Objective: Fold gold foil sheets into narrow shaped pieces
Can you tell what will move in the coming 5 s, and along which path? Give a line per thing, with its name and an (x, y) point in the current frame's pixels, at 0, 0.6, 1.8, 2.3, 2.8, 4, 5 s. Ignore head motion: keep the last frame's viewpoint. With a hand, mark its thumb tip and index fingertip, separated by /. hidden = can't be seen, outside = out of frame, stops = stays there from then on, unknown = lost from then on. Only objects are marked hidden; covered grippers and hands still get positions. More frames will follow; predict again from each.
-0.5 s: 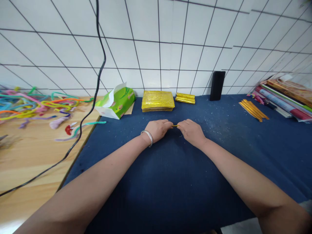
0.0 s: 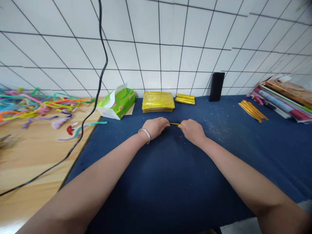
left hand: (169, 124)/(168, 124) (162, 120)/(166, 121) (171, 129)/(172, 130) (170, 128)/(172, 128) (170, 128)/(171, 129) (167, 127)/(172, 125) (167, 122)/(167, 120)
right hand: (180, 126)/(183, 128) (180, 126)/(183, 129) (177, 129)/(178, 130) (177, 129)/(179, 131) (177, 130)/(178, 129) (178, 128)/(177, 128) (180, 125)/(178, 123)

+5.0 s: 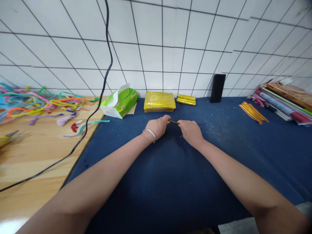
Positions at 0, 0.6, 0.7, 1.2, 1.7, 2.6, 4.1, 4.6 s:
folded gold foil strip: (174, 122) (174, 121) (174, 121) (173, 121) (172, 121) (177, 127) (174, 122) (182, 118)
left hand: (168, 122)/(168, 120) (169, 122)/(163, 123) (168, 121)/(163, 122) (164, 121)/(162, 122) (163, 120)/(160, 121) (174, 130)/(172, 131) (162, 122)/(166, 120) (168, 130)/(177, 121)
right hand: (180, 125)/(179, 123) (182, 124)/(180, 124) (182, 124)/(180, 122) (182, 124)/(183, 126) (179, 127)/(184, 129) (178, 129)/(179, 132) (179, 125)/(184, 128) (180, 122)/(180, 127)

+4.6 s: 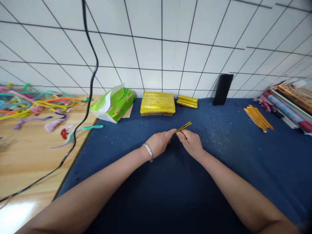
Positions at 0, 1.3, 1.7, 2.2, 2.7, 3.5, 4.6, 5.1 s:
folded gold foil strip: (181, 128) (171, 134) (170, 133) (170, 131) (172, 131) (172, 130) (173, 132) (173, 133)
left hand: (165, 140)/(176, 130) (172, 132)/(172, 130) (172, 132)/(172, 132) (173, 136)/(172, 132) (173, 137)/(174, 130) (168, 134)/(166, 119) (169, 134)/(170, 119) (170, 134)/(170, 120)
right hand: (179, 133)/(179, 136) (177, 138)/(180, 137) (176, 139)/(175, 133) (176, 140)/(173, 131) (176, 141)/(175, 129) stops

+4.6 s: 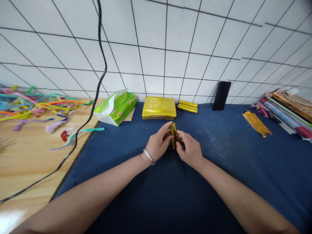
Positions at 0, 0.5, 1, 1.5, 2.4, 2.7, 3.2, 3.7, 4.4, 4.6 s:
folded gold foil strip: (174, 135) (174, 136) (174, 136) (172, 138) (174, 140) (174, 140) (173, 141) (170, 140) (173, 129) (174, 131)
left hand: (171, 137)/(172, 122) (172, 137)/(172, 123) (171, 135)/(172, 124) (169, 130)/(170, 127) (171, 133)/(170, 131) (171, 133)/(170, 131) (170, 134)/(172, 126) (168, 139)/(172, 135) (165, 129)/(167, 124) (168, 134)/(172, 129)
right hand: (180, 143)/(177, 132) (180, 143)/(177, 132) (179, 143)/(177, 132) (178, 144)/(174, 134) (180, 142)/(175, 137) (178, 143)/(174, 138) (177, 144)/(173, 140) (177, 145)/(172, 141) (185, 135)/(185, 132) (185, 135)/(184, 132)

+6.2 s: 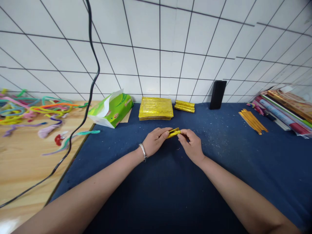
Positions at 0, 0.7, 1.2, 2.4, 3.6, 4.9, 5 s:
left hand: (168, 133)/(173, 129) (168, 134)/(173, 129) (168, 135)/(173, 129) (169, 138)/(173, 132) (169, 138)/(171, 131) (169, 138)/(172, 136) (169, 139)/(172, 137)

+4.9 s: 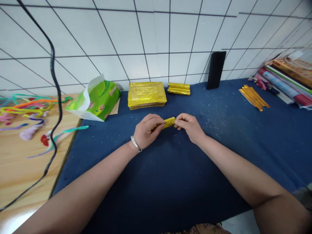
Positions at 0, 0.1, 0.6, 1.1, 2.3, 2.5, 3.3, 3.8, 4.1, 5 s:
left hand: (162, 125)/(165, 123) (162, 125)/(165, 123) (166, 130)/(167, 125) (164, 128)/(166, 124) (169, 129)/(171, 121) (168, 130)/(171, 121) (165, 129)/(168, 122) (164, 126)/(167, 121) (164, 126)/(167, 121) (165, 128)/(167, 121)

